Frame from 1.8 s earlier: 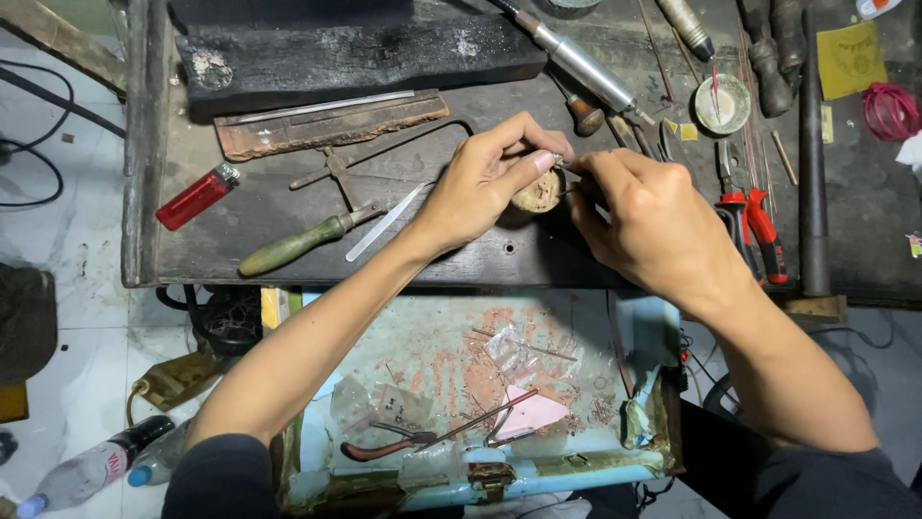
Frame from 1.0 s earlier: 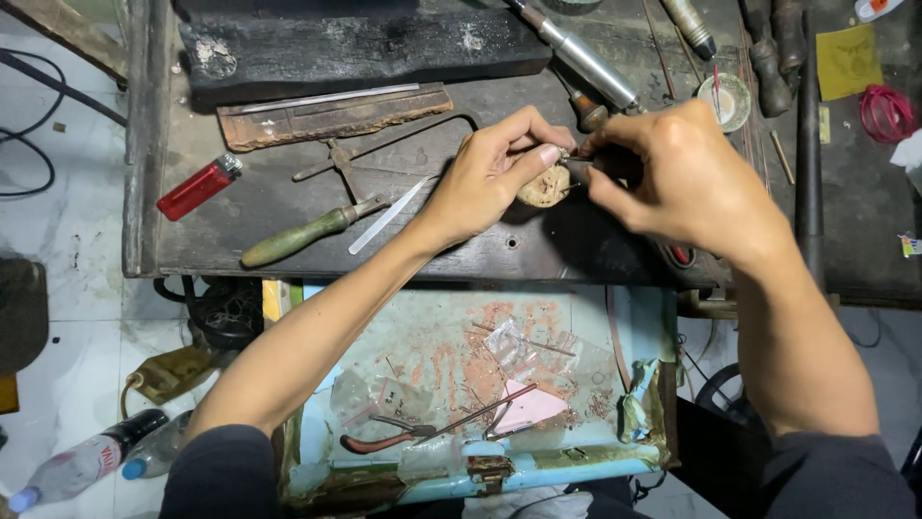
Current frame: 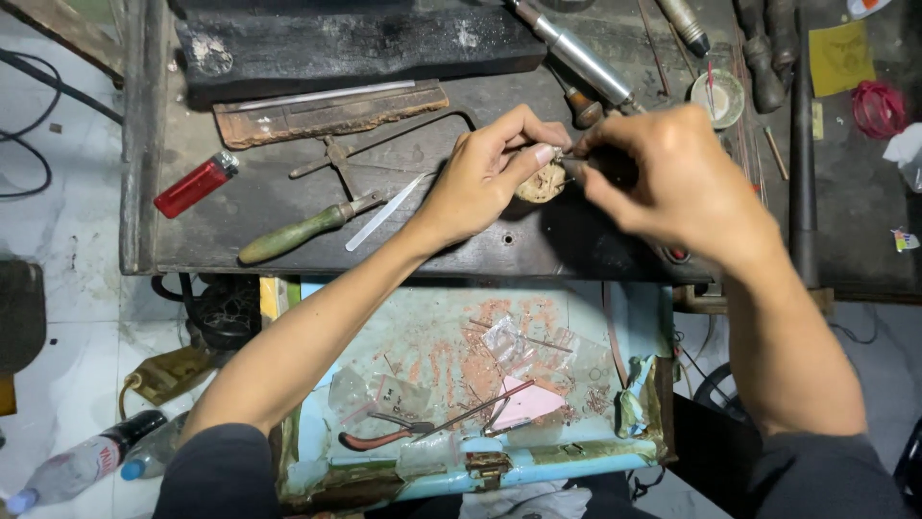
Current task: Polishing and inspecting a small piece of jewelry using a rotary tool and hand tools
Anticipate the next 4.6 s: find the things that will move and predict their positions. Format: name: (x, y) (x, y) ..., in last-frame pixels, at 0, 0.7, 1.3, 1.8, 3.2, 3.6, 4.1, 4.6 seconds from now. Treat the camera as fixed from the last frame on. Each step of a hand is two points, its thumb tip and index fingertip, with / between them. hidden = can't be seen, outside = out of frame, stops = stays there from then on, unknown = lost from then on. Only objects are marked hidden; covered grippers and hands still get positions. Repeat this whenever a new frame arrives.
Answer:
small silver ring: (556, 153) (557, 148) (560, 154) (560, 153) (559, 153) (558, 152) (558, 151) (553, 133)
small dark hand file: (599, 163) (587, 176) (578, 183) (577, 181) (594, 172) (588, 167) (593, 159) (666, 123)
left hand: (551, 152)/(561, 147) (552, 151)/(554, 144) (550, 151)/(553, 143) (550, 150)/(547, 149) (553, 150)/(547, 153) (556, 152)/(545, 153) (552, 152)/(548, 153) (546, 129)/(558, 125)
right hand: (580, 173)/(585, 153) (581, 182)/(584, 154) (577, 182)/(574, 164) (576, 194)/(575, 163) (582, 182)/(587, 164) (579, 181)/(607, 176) (586, 169)/(601, 167) (640, 124)/(628, 82)

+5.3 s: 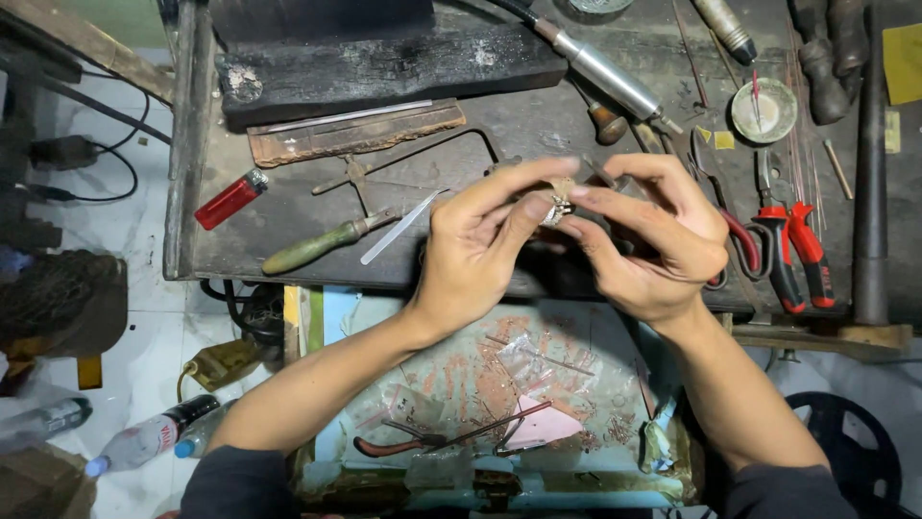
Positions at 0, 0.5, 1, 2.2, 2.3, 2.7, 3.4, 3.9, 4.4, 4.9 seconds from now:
small silver ring: (556, 211) (568, 220) (570, 217) (578, 173) stops
small dark hand file: (611, 225) (622, 234) (622, 238) (625, 199) (628, 199) (627, 199) (628, 193) (629, 202) stops
left hand: (544, 202)/(569, 171) (558, 239)/(564, 209) (566, 234)/(573, 203) (568, 171)/(573, 170) (567, 168)/(574, 170) (568, 170)/(580, 166) stops
right hand: (565, 214)/(582, 190) (589, 224)/(592, 200) (589, 230)/(593, 203) (603, 190)/(604, 183) (607, 188)/(605, 181) (602, 193)/(601, 185) (604, 190)/(610, 179) (618, 199)/(604, 176) (607, 200)/(607, 184) (604, 206)/(610, 182)

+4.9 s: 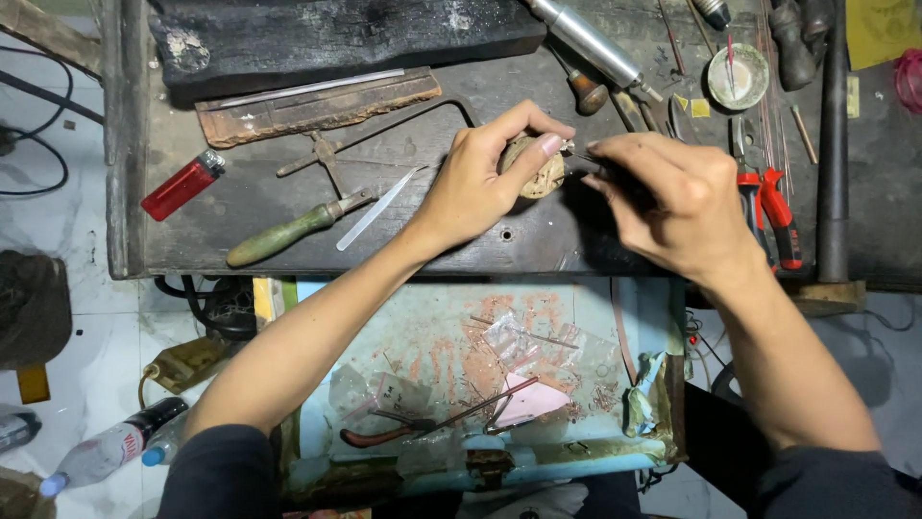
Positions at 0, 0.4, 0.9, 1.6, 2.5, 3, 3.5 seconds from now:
small dark hand file: (617, 174) (611, 161) (613, 153) (611, 155) (612, 177) (595, 184) (588, 189)
right hand: (591, 178)/(597, 152) (631, 172)/(595, 147) (641, 163)/(592, 141) (631, 169)/(589, 151) (585, 174)/(592, 160) (578, 177)/(581, 161) (573, 183)/(579, 162)

